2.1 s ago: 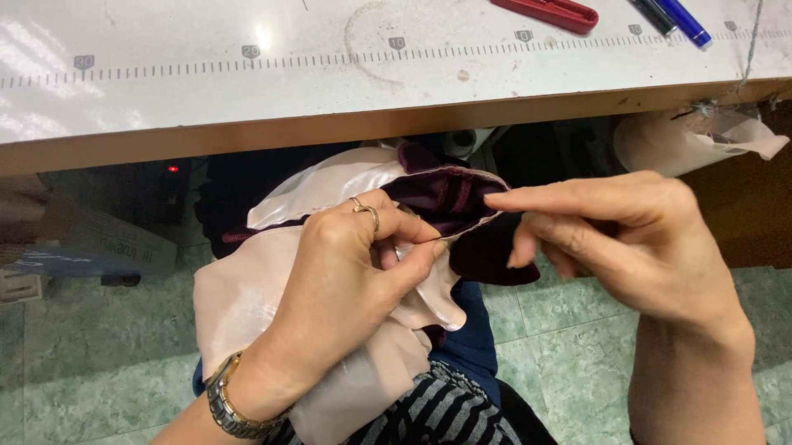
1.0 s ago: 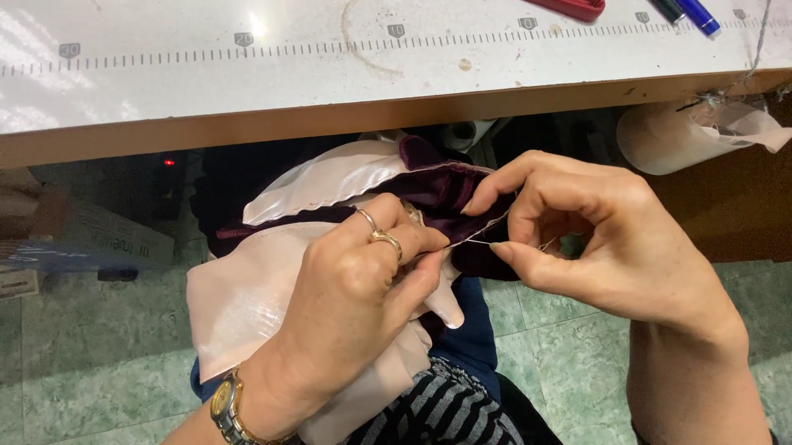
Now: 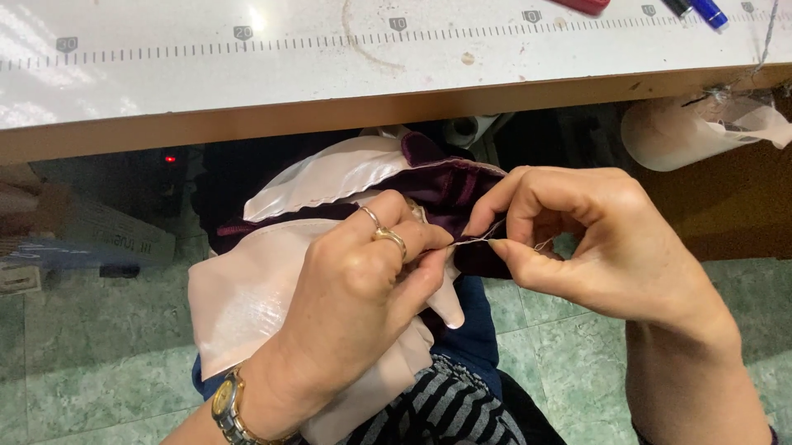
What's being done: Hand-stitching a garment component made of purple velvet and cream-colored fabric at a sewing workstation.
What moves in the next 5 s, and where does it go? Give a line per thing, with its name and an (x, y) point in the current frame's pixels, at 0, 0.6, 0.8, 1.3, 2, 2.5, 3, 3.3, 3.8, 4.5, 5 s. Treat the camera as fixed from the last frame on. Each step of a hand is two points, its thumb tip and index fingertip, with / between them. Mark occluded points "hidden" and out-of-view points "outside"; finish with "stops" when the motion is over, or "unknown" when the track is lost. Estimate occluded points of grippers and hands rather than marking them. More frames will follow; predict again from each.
sewing needle with thread: (478, 241) (476, 240) (476, 240) (481, 247) (477, 244) (475, 244) (468, 240) (460, 244) (460, 248) (471, 258) (462, 255)
left hand: (443, 246)/(448, 238) (458, 252)/(457, 237) (464, 254)/(462, 242) (457, 247)/(453, 249) (454, 252)/(456, 250) (454, 250)/(456, 245) (447, 243)/(447, 245) (457, 255)/(446, 255) (454, 255)/(454, 255) (460, 261)/(465, 257) (461, 261)/(453, 257)
right hand: (492, 247)/(535, 260) (491, 241)/(527, 261) (494, 241)/(529, 262) (499, 248)/(525, 268) (491, 245)/(519, 266) (489, 245)/(518, 269) (481, 248)/(510, 270) (477, 248)/(507, 267) (486, 253)/(519, 262) (489, 265)/(500, 263) (486, 257)/(512, 259)

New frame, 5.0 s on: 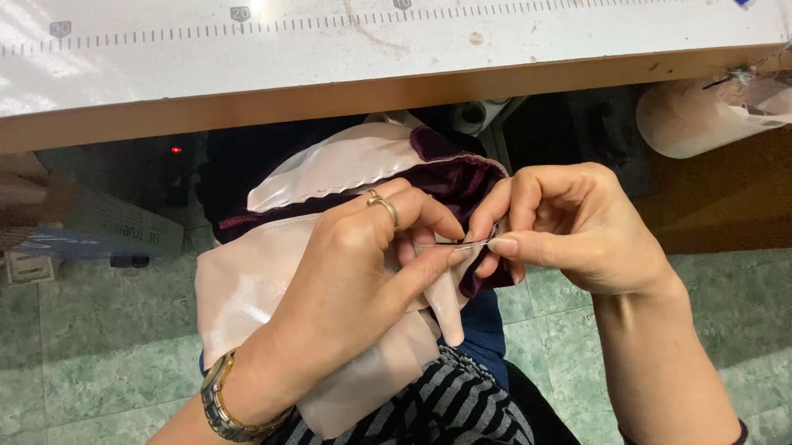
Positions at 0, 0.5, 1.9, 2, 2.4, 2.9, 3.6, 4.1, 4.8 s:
sewing needle with thread: (468, 245) (485, 247) (487, 247) (486, 247) (484, 248) (483, 250) (482, 240) (475, 236) (475, 237)
left hand: (466, 251)/(458, 247) (465, 291)/(448, 234) (462, 258)/(428, 267) (461, 258)/(427, 265) (461, 259)/(447, 228) (467, 263)/(461, 262) (456, 252)/(449, 261) (449, 253)/(455, 249) (458, 250)/(451, 254)
right hand: (493, 246)/(519, 248) (501, 247)/(535, 251) (506, 244)/(539, 251) (505, 244)/(539, 253) (503, 249)/(536, 256) (502, 249)/(537, 258) (501, 239)/(535, 249) (498, 236)/(528, 257) (493, 241)/(530, 256)

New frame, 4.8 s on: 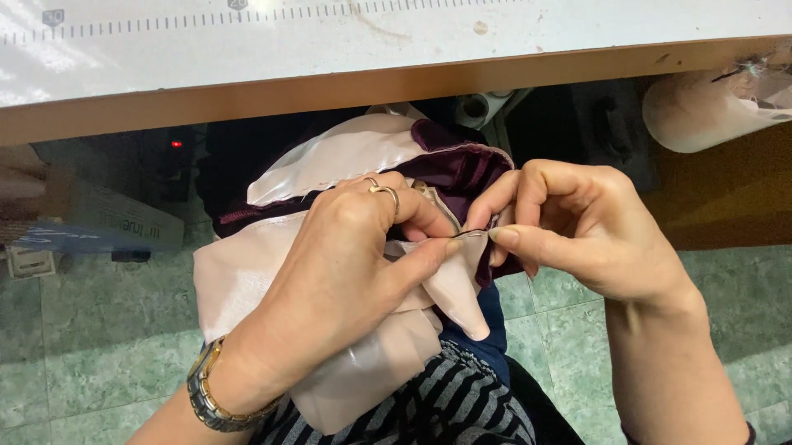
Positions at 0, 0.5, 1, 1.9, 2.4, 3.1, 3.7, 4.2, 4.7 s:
sewing needle with thread: (475, 232) (480, 241) (485, 250) (484, 253) (484, 250) (479, 246) (475, 236) (470, 235) (469, 238)
left hand: (458, 245)/(451, 249) (458, 252)/(454, 250) (458, 299)/(444, 230) (457, 265)/(424, 276) (455, 259)/(425, 278) (455, 254)/(451, 223) (446, 247)/(446, 258) (448, 248)/(445, 257) (455, 250)/(445, 257)
right hand: (494, 236)/(532, 251) (498, 238)/(533, 244) (506, 245)/(541, 252) (508, 249)/(541, 257) (506, 244)/(544, 254) (502, 242)/(538, 253) (498, 236)/(534, 251) (484, 240)/(524, 262) (489, 240)/(530, 256)

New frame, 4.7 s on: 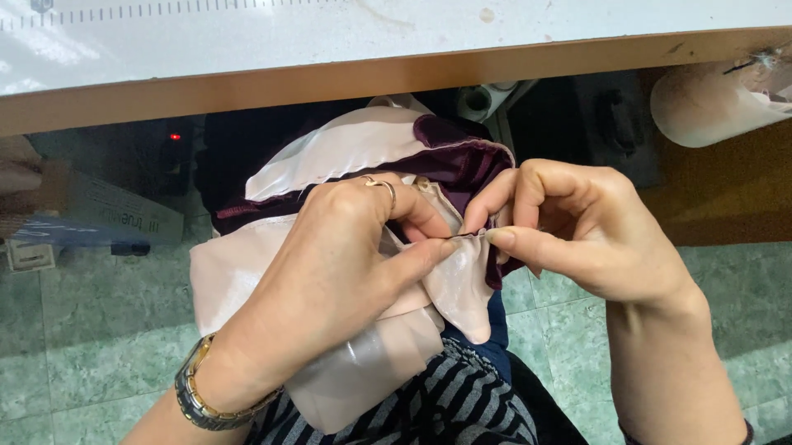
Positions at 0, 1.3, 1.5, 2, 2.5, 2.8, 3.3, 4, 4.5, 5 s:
sewing needle with thread: (473, 234) (464, 244) (469, 227) (575, 212) (713, 192) (765, 167) (478, 168) (468, 193) (470, 199) (476, 189)
left hand: (459, 245)/(448, 253) (461, 252)/(460, 252) (453, 243)/(448, 243) (435, 242)/(428, 245) (418, 253)/(422, 261) (417, 256)/(420, 260) (433, 263)/(430, 268) (422, 277)/(421, 281) stops
right hand: (493, 235)/(535, 251) (474, 241)/(476, 246) (479, 238)/(479, 210) (566, 247)/(557, 241) (736, 195)/(731, 196) (786, 156)/(779, 170) (496, 237)/(456, 195) (478, 243)/(479, 243) (488, 239)/(466, 224) (475, 257)/(470, 243)

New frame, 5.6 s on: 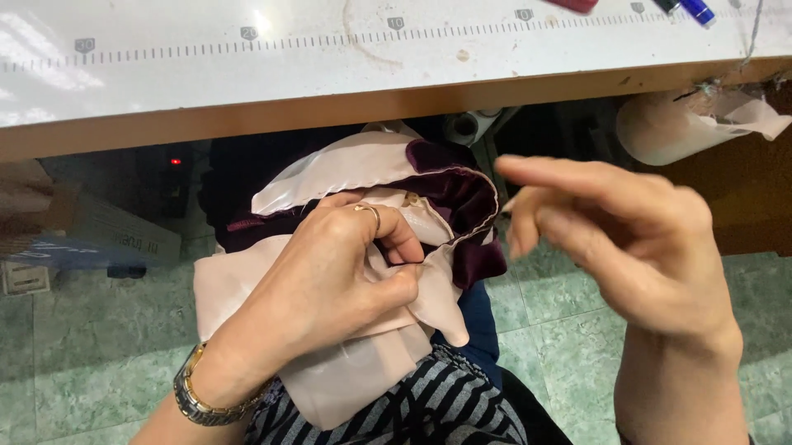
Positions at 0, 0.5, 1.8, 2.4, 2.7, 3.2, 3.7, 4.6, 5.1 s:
sewing needle with thread: (505, 215) (510, 318) (455, 274) (457, 270) (487, 248) (465, 261) (439, 274) (463, 265) (466, 262)
left hand: (404, 271)/(407, 276) (409, 270)/(409, 276) (410, 272)/(411, 285) (410, 270)/(413, 285) (409, 270)/(410, 283) (412, 271)/(416, 282) (437, 271)/(427, 274) (435, 270)/(410, 274) (437, 269)/(411, 276)
right hand: (541, 214)/(510, 161) (522, 327)/(500, 325) (467, 278)/(461, 274) (469, 274)/(465, 271) (494, 254)/(494, 254) (474, 264)/(472, 268) (450, 275)/(447, 281) (472, 266)/(477, 272) (473, 262)/(479, 271)

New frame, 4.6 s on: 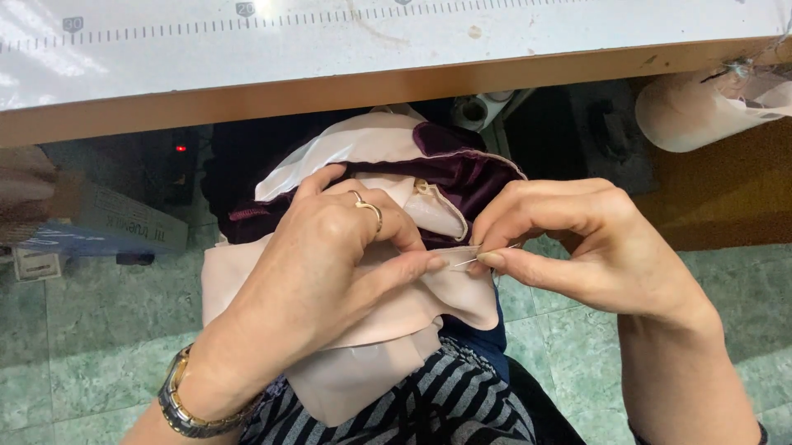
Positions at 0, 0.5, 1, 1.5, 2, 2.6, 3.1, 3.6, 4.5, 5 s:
sewing needle with thread: (473, 260) (475, 257) (479, 254) (475, 257) (473, 261) (476, 255) (483, 248) (484, 245) (472, 247) (476, 246)
left hand: (443, 264)/(417, 268) (444, 264)/(417, 270) (449, 256)/(413, 263) (443, 252)/(454, 247) (448, 256)/(451, 252) (438, 262)/(437, 273) (434, 263)/(438, 267) (432, 267)/(439, 264) (435, 260)/(443, 264) (448, 258)/(450, 262)
right hand: (482, 261)/(487, 267) (483, 257)/(489, 266) (485, 255)/(492, 264) (481, 258)/(489, 265) (480, 262)/(491, 269) (481, 259)/(491, 267) (493, 249)/(502, 265) (493, 246)/(502, 261) (484, 246)/(490, 260) (491, 247)/(488, 254)

